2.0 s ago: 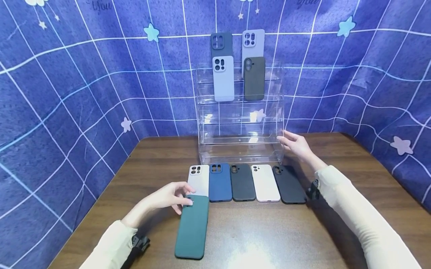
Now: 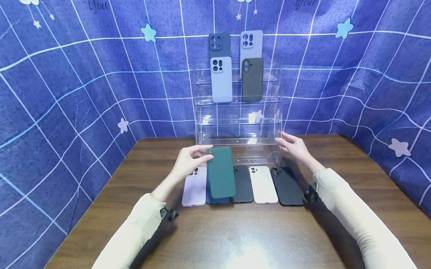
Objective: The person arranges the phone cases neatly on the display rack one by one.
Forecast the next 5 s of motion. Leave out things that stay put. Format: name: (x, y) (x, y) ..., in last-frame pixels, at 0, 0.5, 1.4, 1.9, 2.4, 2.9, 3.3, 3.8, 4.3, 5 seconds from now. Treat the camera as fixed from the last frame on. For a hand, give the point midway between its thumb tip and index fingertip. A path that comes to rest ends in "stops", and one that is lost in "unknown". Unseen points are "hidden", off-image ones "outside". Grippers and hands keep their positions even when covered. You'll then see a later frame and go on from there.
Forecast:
dark green phone case: (221, 173) (225, 151) (232, 116) (236, 106) (243, 98) (248, 98) (249, 102) (254, 103) stops
left hand: (208, 151) (211, 132) (217, 96) (221, 88) (227, 81) (235, 83) (237, 85) (240, 87) (234, 92) (214, 110)

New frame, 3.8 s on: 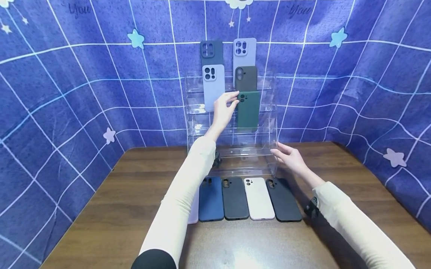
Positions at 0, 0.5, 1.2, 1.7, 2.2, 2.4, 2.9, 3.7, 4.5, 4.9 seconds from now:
pale pink phone case with large camera cutout: (195, 204) (195, 204) (195, 204) (195, 204) (195, 204) (195, 204) (195, 204) (184, 205) (182, 204) (181, 199)
left hand: (234, 95) (228, 100) (207, 120) (184, 131) (177, 155) (177, 162) (177, 173) (179, 187) (176, 185) (175, 178)

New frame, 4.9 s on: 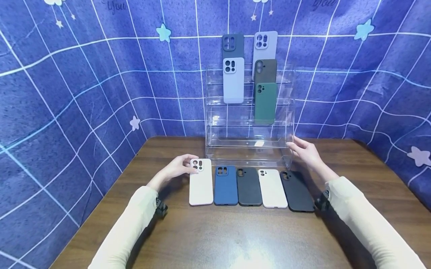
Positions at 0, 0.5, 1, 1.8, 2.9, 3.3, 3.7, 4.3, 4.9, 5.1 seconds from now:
pale pink phone case with large camera cutout: (201, 182) (202, 178) (203, 174) (209, 153) (220, 125) (223, 114) (225, 107) (229, 97) (233, 104) (234, 104)
left hand: (193, 165) (194, 155) (195, 151) (197, 131) (205, 103) (207, 93) (211, 86) (212, 81) (219, 86) (219, 87)

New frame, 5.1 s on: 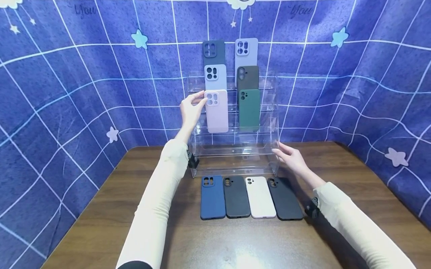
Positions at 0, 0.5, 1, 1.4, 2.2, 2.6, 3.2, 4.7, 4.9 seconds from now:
left hand: (201, 94) (197, 104) (195, 115) (196, 135) (196, 169) (200, 176) (200, 185) (197, 186) (196, 186)

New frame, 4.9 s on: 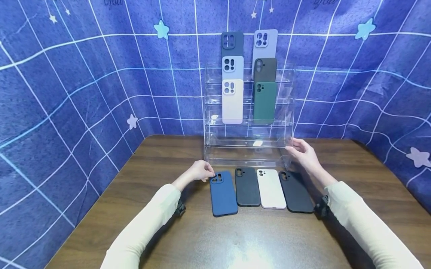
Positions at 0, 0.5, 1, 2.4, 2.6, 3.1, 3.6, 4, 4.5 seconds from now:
navy blue phone case: (224, 194) (223, 190) (224, 187) (230, 164) (231, 157) (230, 145) (244, 135) (250, 125) (259, 117)
left hand: (209, 175) (210, 168) (214, 166) (219, 143) (220, 136) (226, 124) (235, 113) (238, 104) (247, 99)

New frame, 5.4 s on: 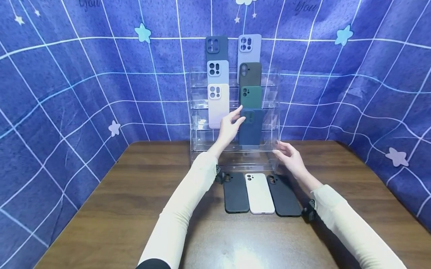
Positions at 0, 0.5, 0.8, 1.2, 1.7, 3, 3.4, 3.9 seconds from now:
left hand: (239, 111) (237, 119) (233, 121) (230, 125) (223, 133) (223, 166) (224, 173) (219, 178)

